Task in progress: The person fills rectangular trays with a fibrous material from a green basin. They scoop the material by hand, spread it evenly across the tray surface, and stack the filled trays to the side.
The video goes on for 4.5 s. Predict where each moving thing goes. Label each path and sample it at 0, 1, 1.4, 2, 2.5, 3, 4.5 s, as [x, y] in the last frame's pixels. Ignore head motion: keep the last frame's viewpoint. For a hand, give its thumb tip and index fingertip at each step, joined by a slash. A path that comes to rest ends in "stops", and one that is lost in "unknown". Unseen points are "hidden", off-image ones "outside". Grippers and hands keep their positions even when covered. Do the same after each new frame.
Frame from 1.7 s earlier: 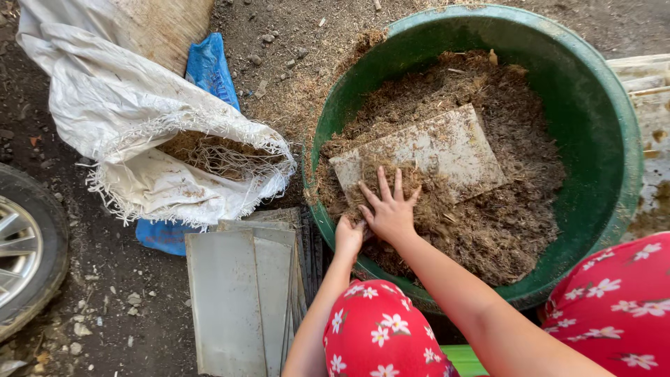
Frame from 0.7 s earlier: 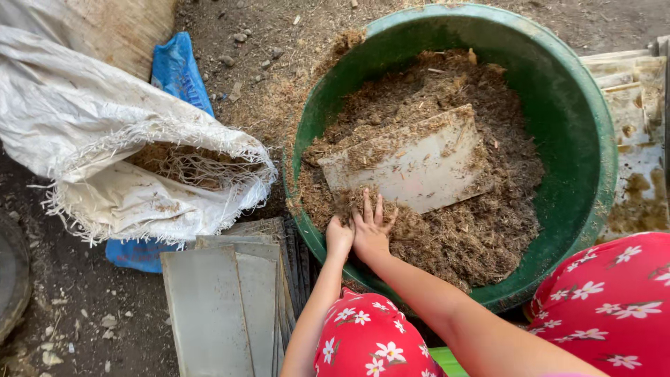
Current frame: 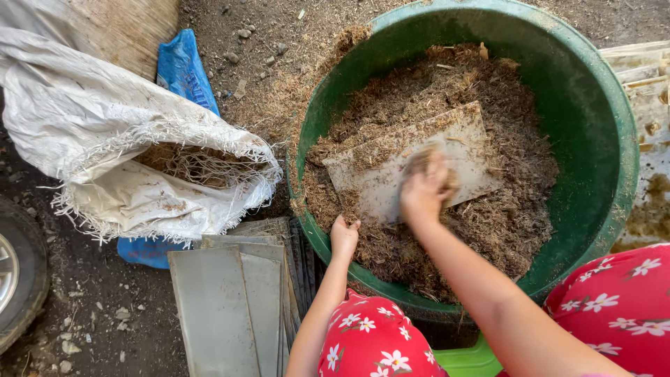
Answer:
left hand: [359, 220]/[340, 212] [353, 216]/[335, 212] [355, 215]/[348, 210] [359, 211]/[344, 209] [348, 199]/[352, 203] [326, 198]/[357, 203] [348, 208]/[340, 204]
right hand: [410, 179]/[420, 152] [476, 161]/[495, 147] [347, 208]/[340, 185] [385, 208]/[370, 189] [474, 197]/[502, 186] [389, 179]/[399, 144] [400, 181]/[414, 159]

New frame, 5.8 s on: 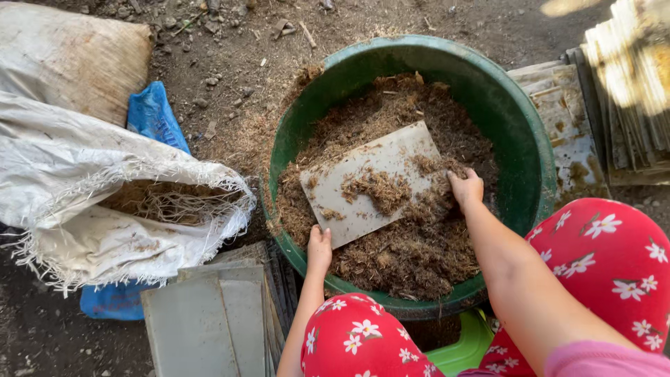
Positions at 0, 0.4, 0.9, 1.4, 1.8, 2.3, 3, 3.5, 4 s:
gray rectangular tray sheet: [373, 183] [375, 183] [371, 185] [376, 184] [378, 186] [376, 186] [369, 186] [375, 179] [364, 150]
left hand: [330, 227]/[323, 221] [329, 228]/[316, 224] [326, 249]/[311, 234] [328, 242]/[316, 228] [326, 244]/[315, 234] [329, 241]/[321, 238] [325, 235]/[305, 234] [307, 181]/[291, 185] [286, 144]/[286, 137]
right hand: [447, 169]/[466, 164] [396, 178]/[389, 175] [397, 158]/[407, 140] [331, 214]/[331, 189] [351, 149]/[355, 124] [426, 188]/[455, 180] [418, 173]/[429, 153] [444, 142]/[435, 121] [440, 110]/[435, 85]

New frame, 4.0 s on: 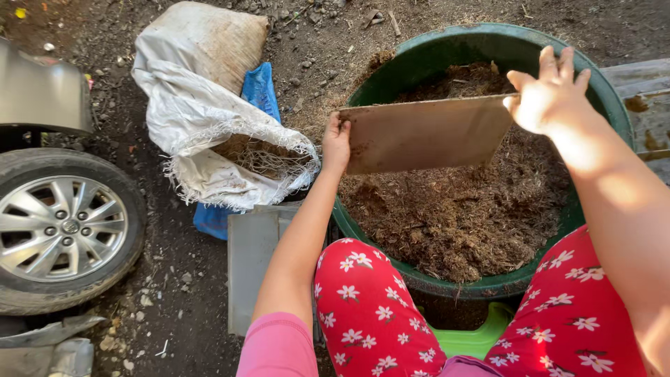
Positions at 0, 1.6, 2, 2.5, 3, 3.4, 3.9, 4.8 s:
gray rectangular tray sheet: [424, 134] [280, 258] [280, 258] [285, 261] [290, 263] [289, 265] [274, 272] [274, 272]
stack of gray tray sheets: [254, 267] [254, 267] [254, 267] [282, 271] [294, 268] [294, 270] [281, 273] [281, 273]
left hand: [350, 119]/[352, 113] [233, 282]/[217, 282] [232, 238]/[224, 241] [256, 234]/[256, 235] [250, 259]/[258, 261] [253, 258]/[253, 259] [277, 153]/[250, 132] [397, 158]/[395, 135]

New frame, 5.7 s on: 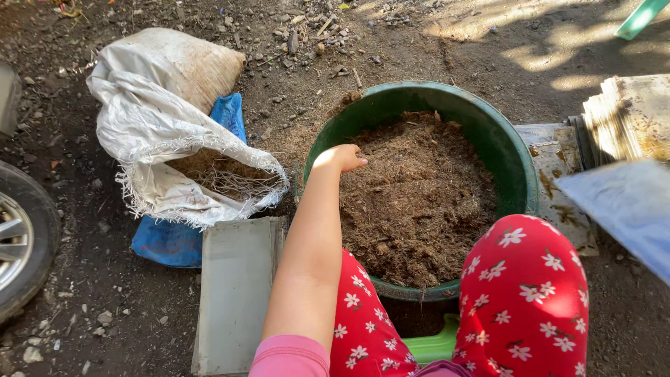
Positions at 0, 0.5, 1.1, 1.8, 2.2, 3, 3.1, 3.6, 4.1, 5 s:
gray rectangular tray sheet: [521, 184] [503, 124] [391, 192] [395, 194] [396, 193] [396, 205] [396, 205] [394, 196] [388, 210] [400, 200]
left hand: [366, 162]/[357, 150] [340, 165]/[330, 153] [322, 214]/[313, 212] [345, 225]/[341, 222] [348, 223]/[346, 221] [348, 241]/[331, 238] [348, 243]/[331, 239] [343, 238]/[339, 232] [348, 243]/[333, 242] [348, 232]/[336, 228]

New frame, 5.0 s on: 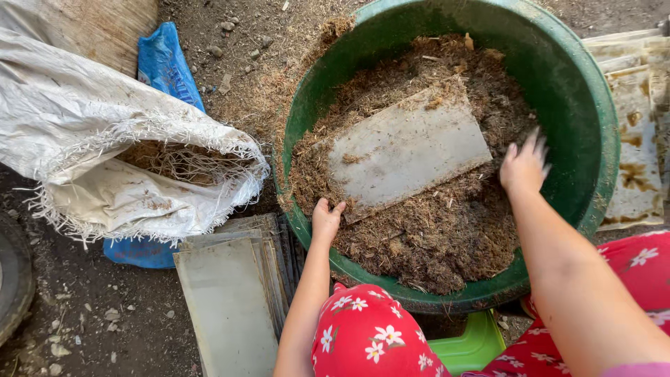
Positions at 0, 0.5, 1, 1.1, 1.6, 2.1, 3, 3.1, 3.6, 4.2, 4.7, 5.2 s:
gray rectangular tray sheet: [408, 150] [409, 143] [408, 137] [407, 139] [404, 149] [412, 142] [417, 138] [419, 140] [419, 141] [408, 154] [410, 144] [411, 135]
left hand: [347, 198]/[333, 191] [350, 190]/[329, 182] [347, 196]/[324, 189] [344, 198]/[326, 188] [344, 207]/[331, 200] [351, 199]/[331, 192] [351, 203]/[344, 187] [351, 208]/[344, 191] [352, 208]/[345, 193] [343, 217]/[337, 201] [344, 213]/[339, 201] [345, 200]/[339, 183]
right hand: [511, 145]/[539, 127] [439, 221]/[461, 195] [345, 201]/[352, 171] [346, 197]/[345, 174] [439, 150]/[438, 129] [476, 196]/[497, 186] [357, 205]/[345, 179] [349, 197]/[334, 175] [372, 106]/[378, 97] [421, 114]/[425, 93] [498, 128]/[525, 103] [446, 209]/[484, 190]

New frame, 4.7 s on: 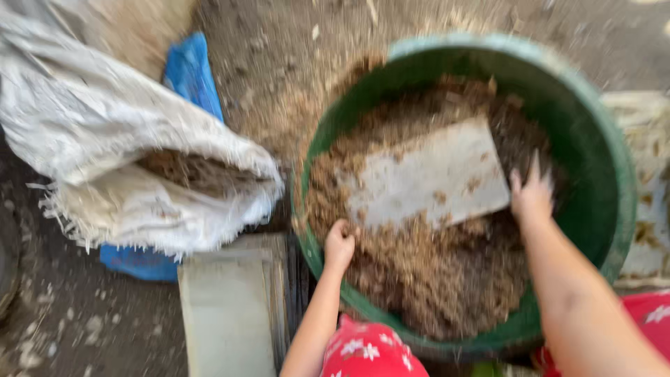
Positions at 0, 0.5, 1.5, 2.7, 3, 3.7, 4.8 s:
gray rectangular tray sheet: [423, 178] [424, 169] [427, 172] [425, 184] [412, 190] [413, 189] [412, 184]
left hand: [351, 240]/[347, 226] [353, 226]/[348, 208] [350, 217]/[355, 226] [362, 241]/[352, 234] [359, 241]/[348, 233] [362, 241]/[348, 231] [356, 207]/[336, 203]
right hand: [512, 172]/[539, 151] [454, 245]/[492, 231] [406, 202]/[418, 163] [357, 196]/[349, 178] [471, 140]/[480, 123] [494, 132]/[512, 123] [496, 201]/[514, 174]

